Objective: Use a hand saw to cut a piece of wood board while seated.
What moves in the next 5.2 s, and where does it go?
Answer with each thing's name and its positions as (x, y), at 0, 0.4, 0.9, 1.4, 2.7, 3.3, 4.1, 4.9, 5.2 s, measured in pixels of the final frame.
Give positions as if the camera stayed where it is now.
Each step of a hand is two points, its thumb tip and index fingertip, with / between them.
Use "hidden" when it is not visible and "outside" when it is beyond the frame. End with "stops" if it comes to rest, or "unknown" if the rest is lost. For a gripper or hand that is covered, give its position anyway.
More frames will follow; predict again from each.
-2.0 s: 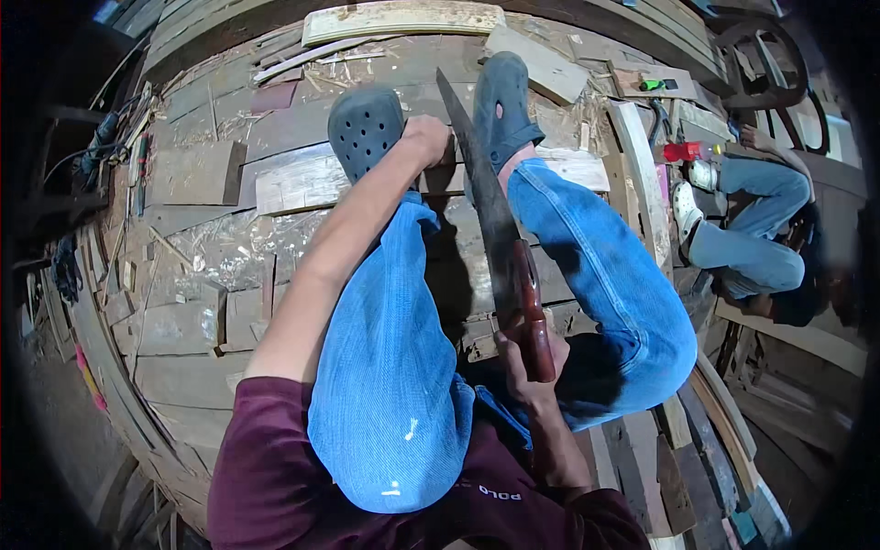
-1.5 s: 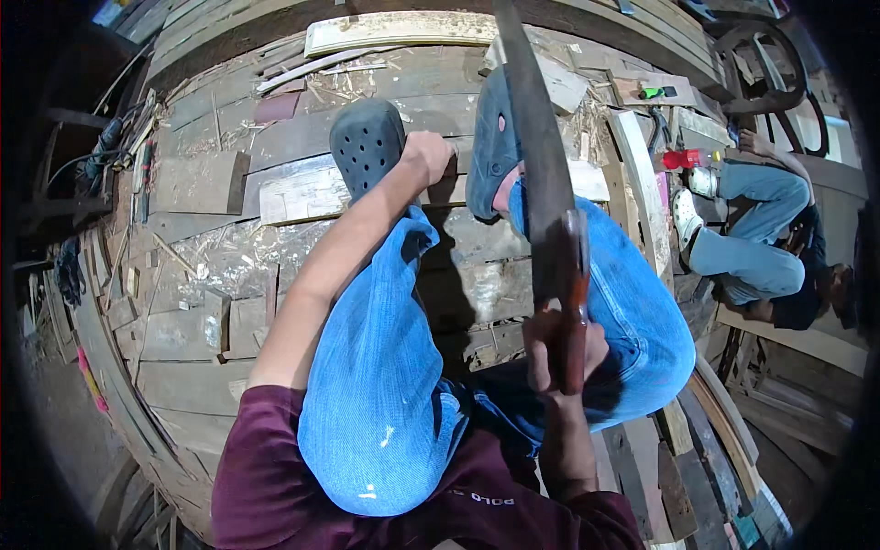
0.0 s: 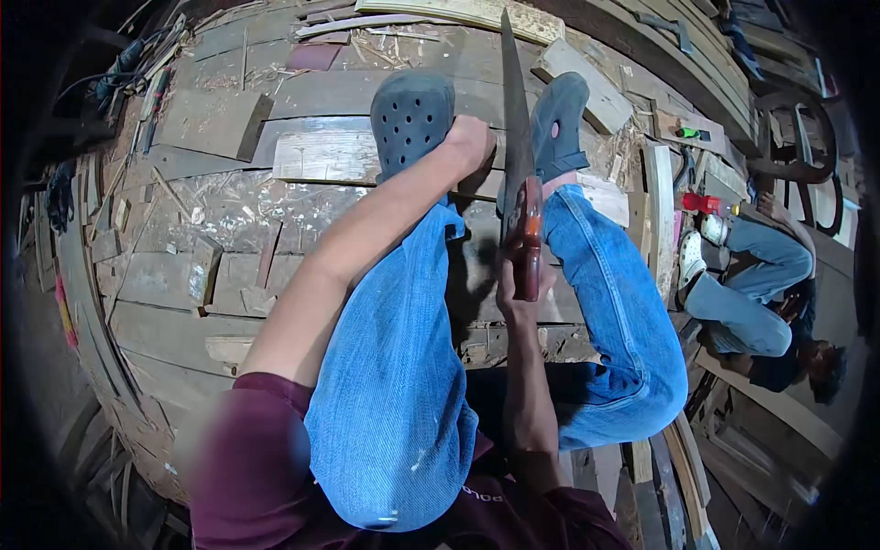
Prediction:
hand saw with red-brown handle: (520, 158) (511, 154) (511, 184) (508, 255) (524, 308) (540, 345) (763, 291) (623, 185) (614, 179)
short notched wood piece: (490, 158) (492, 156) (489, 158) (489, 156) (479, 154) (491, 152) (508, 137) (579, 117) (612, 136)
left hand: (479, 151)/(475, 151) (480, 148)/(475, 150) (474, 150)/(474, 148) (470, 147)/(471, 145) (457, 147)/(461, 139) (475, 156)/(467, 137) (520, 118)/(501, 114) (579, 138)/(564, 69) (602, 157)/(607, 106)
right hand: (503, 256)/(509, 257) (495, 256)/(503, 256) (487, 294)/(494, 305) (485, 391)/(494, 391) (509, 470)/(518, 469) (530, 501)/(539, 498) (694, 505)/(716, 451) (573, 271)/(587, 268) (572, 265)/(561, 266)

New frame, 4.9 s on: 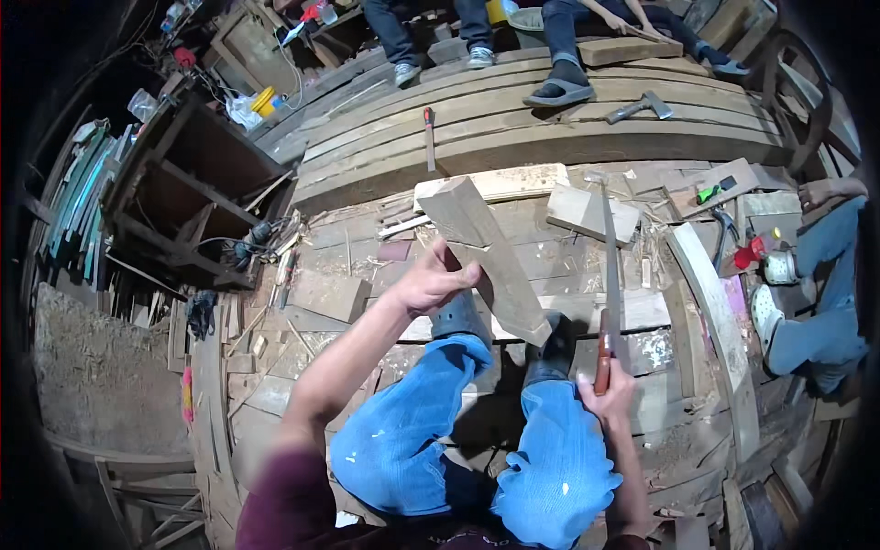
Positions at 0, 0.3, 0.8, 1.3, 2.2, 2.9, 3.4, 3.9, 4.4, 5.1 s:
hand saw with red-brown handle: (612, 286) (611, 284) (624, 280) (616, 253) (579, 251) (560, 253) (554, 271) (526, 302) (528, 309) (544, 297)
short notched wood piece: (488, 258) (506, 260) (535, 286) (529, 305) (544, 315) (539, 307) (531, 314) (532, 315) (530, 315) (522, 316)
left hand: (476, 272)/(480, 232) (498, 277)/(500, 243) (525, 291)/(516, 277) (509, 270)/(516, 277) (544, 327)/(545, 295) (529, 317)/(541, 295) (524, 321)/(523, 309) (520, 318)/(524, 308) stops
right hand: (584, 374)/(605, 370) (591, 372)/(588, 376) (603, 362)/(608, 388) (601, 360)/(605, 374) (585, 348)/(594, 368) (579, 352)/(590, 372) (620, 345)/(636, 385) (554, 390)/(552, 422) (537, 394)/(529, 425) (557, 383)/(543, 413)

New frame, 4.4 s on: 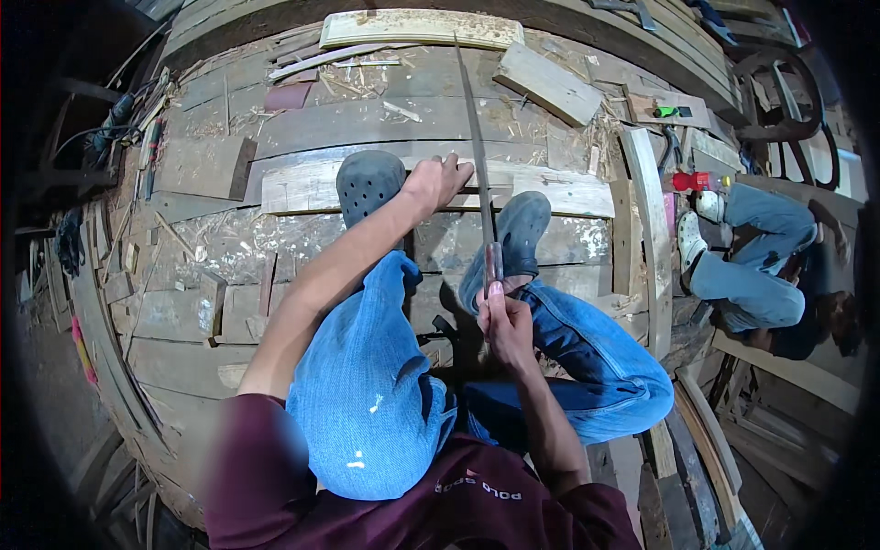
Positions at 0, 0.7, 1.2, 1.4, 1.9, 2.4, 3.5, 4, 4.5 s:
hand saw with red-brown handle: (483, 179) (508, 168) (529, 163) (516, 159) (483, 170) (466, 169) (479, 183) (489, 175) (480, 166)
short notched wood piece: (465, 181) (455, 182) (458, 168) (453, 161) (474, 177) (477, 177) (444, 140) (444, 178) (454, 182)
left hand: (451, 180)/(456, 169) (452, 181)/(463, 173) (473, 197)/(454, 143) (431, 205)/(424, 176) (442, 199)/(449, 171) (446, 194)/(443, 172) (418, 161)/(408, 131) (440, 205)/(433, 171) (439, 194)/(432, 175)
right hand: (495, 287)/(484, 323) (523, 276)/(503, 311) (542, 280)/(528, 314) (534, 282)/(519, 317) (493, 291)/(486, 318) (477, 287)/(470, 313) (458, 248)/(448, 277) (459, 263)/(450, 292) (476, 264)/(459, 299)

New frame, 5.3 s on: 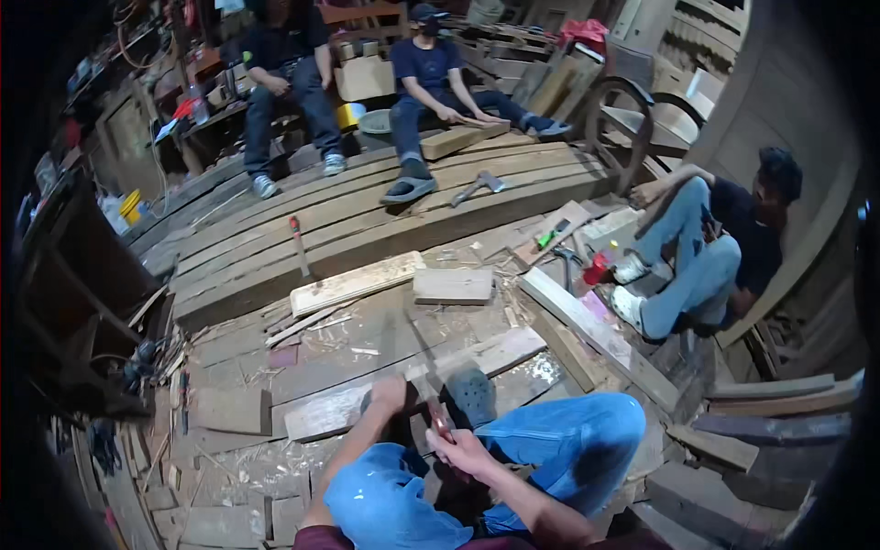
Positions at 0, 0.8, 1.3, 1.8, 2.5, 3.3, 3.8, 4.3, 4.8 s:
hand saw with red-brown handle: (429, 382) (491, 331) (442, 325) (364, 311) (404, 339) (447, 413) (443, 424) (448, 401) (422, 396)
right hand: (430, 433)/(438, 453) (493, 525)/(574, 457) (475, 502)/(508, 394) (430, 485)/(430, 387) (468, 442)/(506, 392) (465, 493)/(465, 472) (455, 480)/(459, 491) (469, 472)/(472, 493) (457, 465)/(464, 489)

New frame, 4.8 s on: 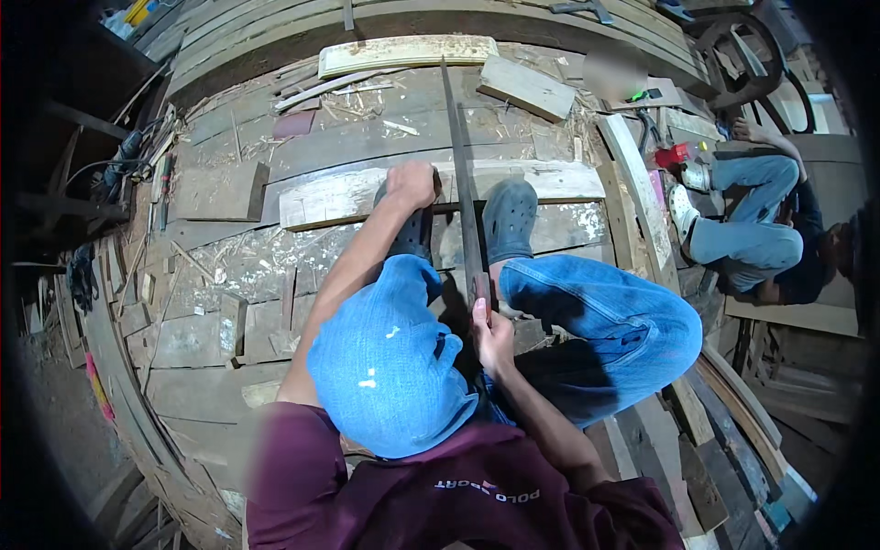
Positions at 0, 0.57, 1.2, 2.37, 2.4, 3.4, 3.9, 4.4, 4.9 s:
hand saw with red-brown handle: (465, 199) (458, 199) (463, 180) (479, 194) (475, 198) (449, 214) (452, 217) (461, 184) (459, 190)
short notched wood piece: (448, 183) (449, 185) (454, 182) (471, 184) (469, 190) (454, 180) (449, 185) (453, 178) (449, 187)
right hand: (481, 301)/(476, 331) (474, 293)/(470, 319) (473, 280)/(469, 310) (465, 270)/(454, 305) (465, 271)/(454, 307) (445, 279)/(437, 298) (455, 286)/(452, 309) (474, 281)/(472, 313) (470, 289)/(470, 317)

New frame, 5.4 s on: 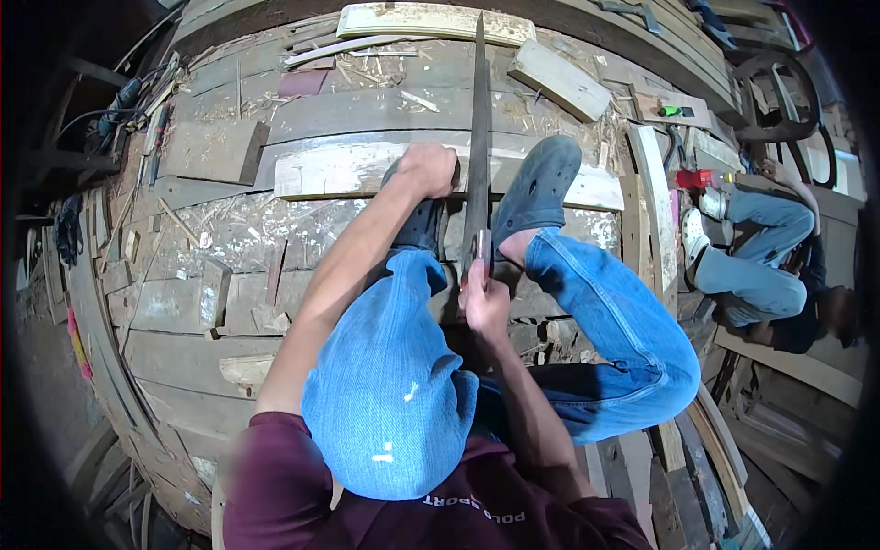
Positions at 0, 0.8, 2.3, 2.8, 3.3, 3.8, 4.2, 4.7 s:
hand saw with red-brown handle: (480, 165) (471, 191) (483, 165) (474, 203) (478, 188) (475, 188) (478, 184) (475, 181)
right hand: (477, 272)/(468, 305) (465, 294)/(461, 329) (476, 265)/(469, 303) (474, 291)/(468, 328) (483, 292)/(468, 319) (485, 287)/(468, 318) (482, 267)/(466, 299) (480, 268)/(466, 297)

